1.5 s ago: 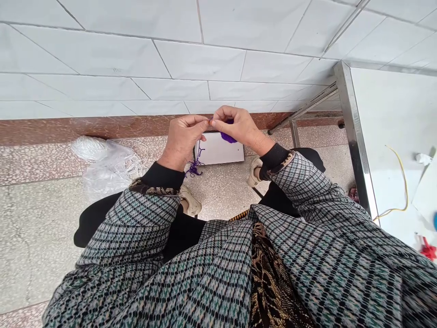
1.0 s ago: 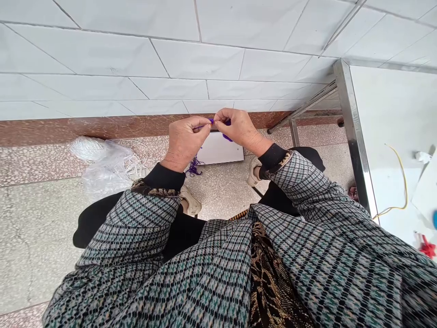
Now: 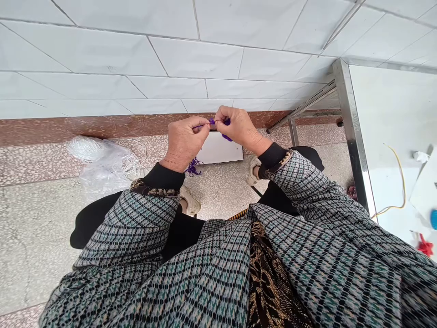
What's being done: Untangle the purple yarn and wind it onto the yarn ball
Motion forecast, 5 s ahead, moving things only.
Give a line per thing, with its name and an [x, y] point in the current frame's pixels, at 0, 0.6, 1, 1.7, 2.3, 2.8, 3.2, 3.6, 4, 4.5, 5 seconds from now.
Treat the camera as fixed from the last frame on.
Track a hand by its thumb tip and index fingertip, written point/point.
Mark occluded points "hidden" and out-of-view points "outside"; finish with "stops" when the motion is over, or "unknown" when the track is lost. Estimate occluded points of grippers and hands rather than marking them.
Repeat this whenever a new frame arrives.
purple yarn ball: [227, 133] [227, 134] [225, 135] [224, 125] [223, 125] [224, 125] [225, 137] [224, 135] [225, 137] [224, 135] [224, 133]
left hand: [205, 126]/[210, 129] [202, 122]/[205, 121] [204, 124]/[207, 122] [203, 127]/[206, 128] [202, 126]/[201, 127] [204, 128]/[205, 129] [206, 125]/[208, 125] [204, 127]/[207, 128] [203, 124]/[205, 125] stops

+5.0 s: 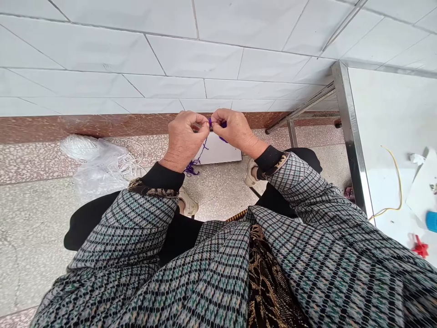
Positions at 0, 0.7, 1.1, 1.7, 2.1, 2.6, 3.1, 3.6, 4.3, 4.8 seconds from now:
left hand: [203, 126]/[204, 126] [204, 125]/[205, 126] [206, 122]/[207, 117] [205, 130]/[207, 127] [202, 131]/[204, 128] [204, 124]/[205, 126] [206, 126]/[210, 124] [208, 127]/[211, 128] stops
right hand: [212, 124]/[210, 126] [211, 124]/[212, 126] [209, 120]/[214, 122] [208, 128]/[213, 130] [202, 123]/[214, 126] [213, 122]/[212, 124] [216, 121]/[212, 123] [216, 122]/[212, 123] [215, 127]/[212, 128] [216, 129]/[213, 130]

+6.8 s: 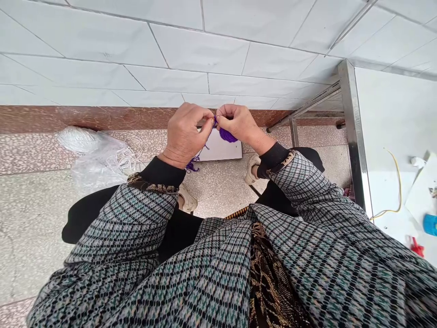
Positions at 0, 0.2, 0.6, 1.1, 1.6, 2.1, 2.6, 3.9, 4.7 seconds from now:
purple yarn ball: [228, 134] [227, 134] [227, 134] [227, 135] [228, 132] [228, 132] [229, 133] [230, 133] [236, 131]
left hand: [214, 117]/[209, 123] [213, 118]/[211, 122] [208, 119]/[212, 122] [206, 123]/[205, 126] [204, 123]/[205, 124] [208, 122]/[206, 124] [206, 126]/[206, 128] [205, 119]/[204, 119] [204, 111]/[197, 114]
right hand: [213, 118]/[217, 122] [210, 117]/[217, 121] [206, 115]/[216, 121] [213, 118]/[217, 122] [214, 119]/[212, 119] [214, 116]/[213, 120] [214, 121]/[217, 123] [216, 115]/[218, 120] [216, 111]/[223, 112]

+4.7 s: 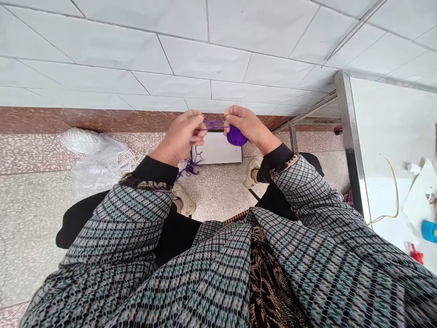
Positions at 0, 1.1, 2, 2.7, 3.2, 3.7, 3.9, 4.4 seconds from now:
purple yarn ball: [237, 136] [223, 136] [217, 133] [228, 105] [227, 112] [210, 132] [213, 136] [219, 120]
tangled loose purple yarn: [191, 165] [188, 176] [188, 176] [185, 173] [193, 182] stops
left hand: [206, 116]/[199, 119] [223, 147]/[224, 125] [209, 138]/[211, 127] [203, 152]/[201, 155] [193, 146]/[196, 136] [214, 142]/[215, 120] [216, 150]/[215, 117] [217, 139]/[217, 143]
right hand: [218, 116]/[224, 117] [203, 98]/[203, 110] [209, 134]/[210, 132] [219, 96]/[228, 101] [223, 106]/[228, 103] [204, 130]/[211, 125] [205, 135]/[206, 131] [212, 126]/[218, 110]

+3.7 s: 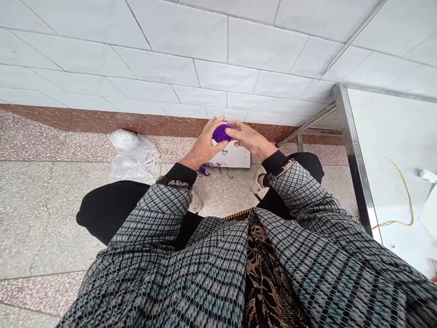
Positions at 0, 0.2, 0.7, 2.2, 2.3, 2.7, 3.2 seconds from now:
purple yarn ball: [222, 134] [224, 137] [231, 124] [237, 161] [240, 161] stops
tangled loose purple yarn: [203, 169] [203, 169] [203, 169] [203, 169] [203, 169] [192, 149] [201, 113]
left hand: [225, 143]/[227, 125] [226, 149]/[227, 121] [228, 137]/[227, 143] [216, 159]/[219, 163] unknown
right hand: [218, 130]/[223, 128] [218, 135]/[219, 132] [224, 129]/[230, 117] [234, 161]/[236, 161] [238, 162]/[238, 162] [243, 167]/[241, 163] [226, 161]/[224, 161]

